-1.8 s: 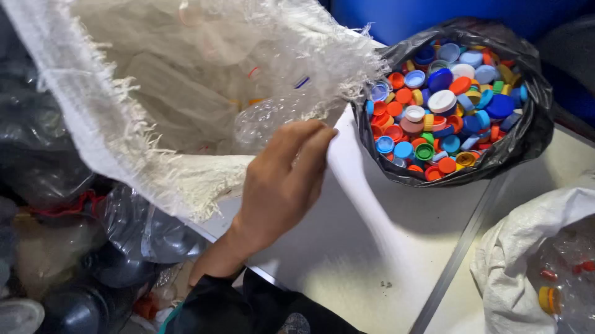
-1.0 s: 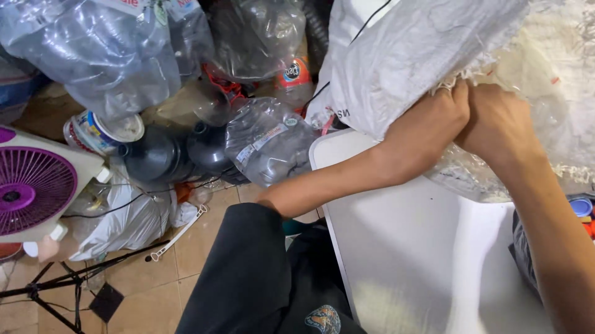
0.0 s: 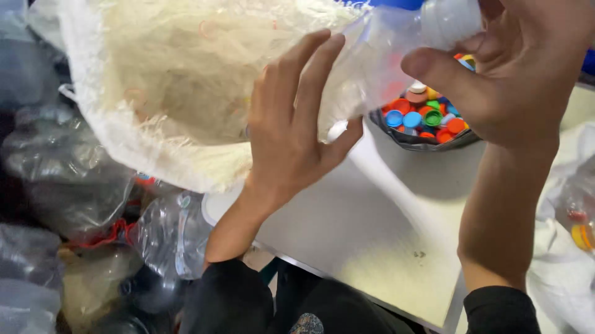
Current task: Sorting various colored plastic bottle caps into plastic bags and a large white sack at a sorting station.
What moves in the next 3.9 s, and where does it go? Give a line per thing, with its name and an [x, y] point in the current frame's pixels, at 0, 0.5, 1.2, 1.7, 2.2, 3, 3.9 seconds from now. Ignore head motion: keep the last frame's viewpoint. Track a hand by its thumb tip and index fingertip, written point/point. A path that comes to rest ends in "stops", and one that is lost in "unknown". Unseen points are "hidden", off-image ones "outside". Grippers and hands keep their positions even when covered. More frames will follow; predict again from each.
clear plastic bottle with white neck: [372, 70] [466, 124] [407, 87] [407, 68] [414, 65] [437, 90] [426, 75]
white bottle cap with blue label: [417, 87] [417, 87] [417, 87] [417, 87] [425, 97] [491, 76] [482, 81]
left hand: [350, 117]/[329, 50] [479, 155]/[486, 98] [436, 85]/[413, 44] [432, 73]/[407, 35] [435, 73]/[415, 30] [456, 110]/[447, 66] [447, 86]/[431, 49]
right hand: [410, 65]/outside [495, 116]/[507, 101] [467, 104]/[474, 85] [448, 101]/[447, 84] [434, 93]/[435, 84] [499, 84]/[513, 59] [484, 79]/[493, 67]

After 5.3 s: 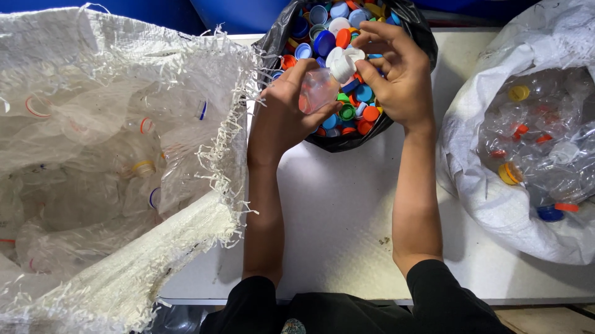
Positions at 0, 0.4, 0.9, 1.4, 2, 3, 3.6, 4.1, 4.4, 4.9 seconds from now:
clear plastic bottle with white neck: [318, 89] [328, 100] [328, 104] [329, 103] [338, 102] [361, 116] [365, 112] [368, 164] [367, 119] [369, 129]
white bottle cap with blue label: [354, 58] [364, 78] [362, 89] [368, 88] [381, 89] [396, 87] [402, 84] [413, 150] [410, 105] [411, 107]
left hand: [340, 106]/[317, 65] [346, 116]/[327, 76] [346, 117]/[331, 75] [347, 120]/[336, 73] [354, 118]/[342, 65] [383, 146]/[366, 93] [386, 135]/[367, 84] [379, 203]/[401, 142] [388, 140]/[377, 86] [397, 157]/[386, 99]
right hand: [356, 64]/[362, 30] [365, 84]/[374, 57] [358, 96]/[361, 77] [354, 107]/[362, 73] [383, 110]/[387, 55] [378, 77]/[412, 93] [385, 72]/[413, 95] [382, 154]/[414, 138] [385, 96]/[418, 108] [377, 113]/[415, 104]

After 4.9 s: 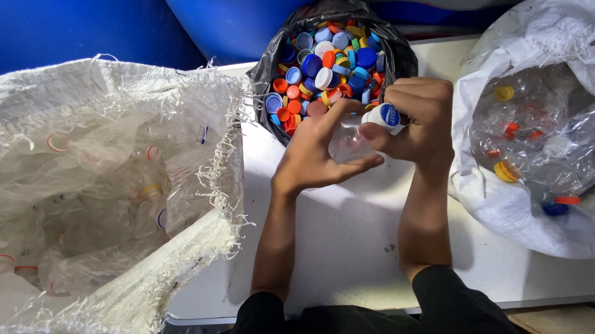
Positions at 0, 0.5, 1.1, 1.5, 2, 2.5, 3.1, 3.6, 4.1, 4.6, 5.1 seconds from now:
clear plastic bottle with white neck: [351, 139] [350, 149] [364, 127] [371, 98] [367, 105] [356, 109] [379, 112] [569, 166] outside outside [570, 89]
white bottle cap with blue label: [389, 115] [391, 134] [415, 109] [469, 80] hidden hidden hidden hidden outside outside [526, 146]
soft white sack of capped bottles: [525, 135] [525, 135] [525, 135] [525, 135] [525, 135] [525, 135] [525, 135] [525, 135] [561, 152] [571, 143] [577, 144]
left hand: [380, 163]/[365, 110] [375, 181]/[367, 123] [366, 157]/[354, 93] [337, 137]/[319, 79] [353, 139]/[331, 79] [352, 136]/[328, 82] [363, 134]/[341, 90] [502, 158]/[497, 101] [538, 75]/[578, 48] [544, 60]/[593, 34] [516, 53]/[572, 23]
right hand: [356, 124]/[393, 112] [350, 154]/[390, 125] [370, 124]/[401, 108] [430, 85]/[449, 84] [369, 122]/[395, 62] [354, 135]/[375, 79] [370, 132]/[392, 76] [552, 191]/[584, 153] outside [548, 168]/outside [512, 121]/[544, 93]

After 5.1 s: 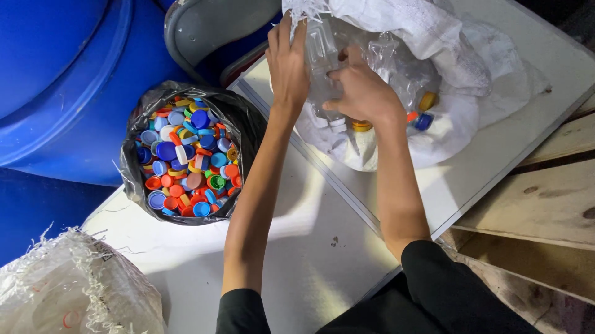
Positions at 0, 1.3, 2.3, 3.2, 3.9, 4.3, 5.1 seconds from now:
clear plastic bottle with white neck: [324, 70] hidden outside stops
white bottle cap with blue label: [337, 123] hidden outside stops
soft white sack of capped bottles: [395, 79] [379, 76] [387, 115] stops
left hand: [294, 57]/[302, 18] [310, 53]/[308, 33] [238, 197]/[226, 186] outside outside outside outside
right hand: [327, 106]/[329, 72] [375, 47]/[376, 24] [246, 155]/[246, 153] outside outside outside outside

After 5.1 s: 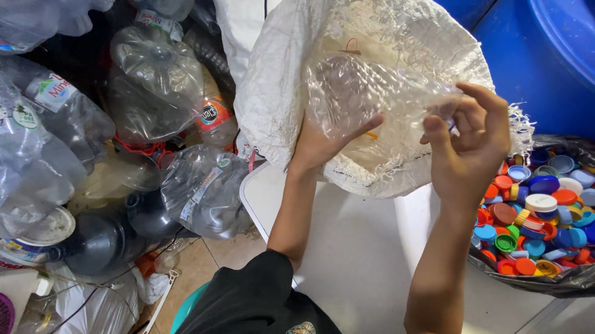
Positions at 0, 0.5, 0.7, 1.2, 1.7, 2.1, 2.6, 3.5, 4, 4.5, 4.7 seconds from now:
crumpled clear bottle with blue neck ring: [377, 97] [419, 136] [441, 139] [511, 219] [535, 256] [531, 216] [523, 214] [534, 234] [530, 243] [507, 262] [515, 258]
dark blue bottle cap: hidden hidden hidden hidden hidden outside [554, 251] [583, 274] [561, 262] [533, 295] [544, 286]
left hand: [381, 119]/[358, 71] [381, 128]/[364, 99] [387, 168]/[390, 107] [453, 264]/[484, 207] [530, 274]/[583, 249] [520, 202]/[566, 203] [510, 205]/[563, 203] [542, 266]/[591, 236] [530, 264]/[580, 248] [505, 289]/[555, 273] [511, 281]/[560, 267]
right hand: [424, 114]/[460, 94] [491, 155]/[530, 139] [508, 166]/[550, 155] [562, 263]/outside [547, 286]/outside outside [547, 261]/[558, 241] [558, 279]/outside [555, 262]/[573, 261] [506, 272]/[558, 299] [522, 265]/[553, 296]

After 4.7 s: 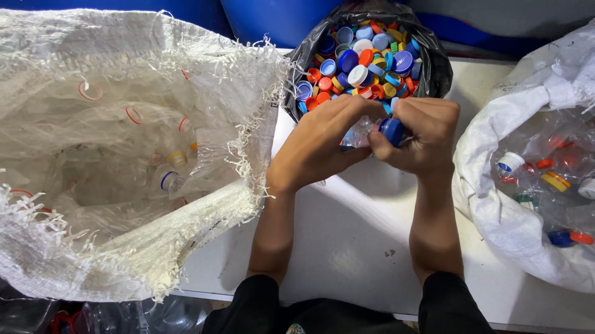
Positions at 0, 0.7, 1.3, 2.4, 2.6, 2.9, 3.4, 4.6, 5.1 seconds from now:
crumpled clear bottle with blue neck ring: [358, 135] [397, 90] [394, 89] outside outside outside outside outside hidden
dark blue bottle cap: [392, 131] [473, 83] [448, 95] outside outside outside outside outside hidden
soft white sack of capped bottles: [532, 167] [532, 167] [532, 167] [532, 167] [532, 167] [568, 161] [566, 168] [535, 163] [535, 163]
left hand: [374, 150]/[380, 114] [381, 137]/[370, 63] [383, 124]/[365, 73] outside outside outside outside [512, 169]/[573, 112] [147, 127]/[136, 89]
right hand: [369, 132]/[404, 129] [454, 71]/[463, 110] [459, 67]/[454, 110] outside outside outside outside [548, 156]/[590, 109] [259, 149]/[244, 113]

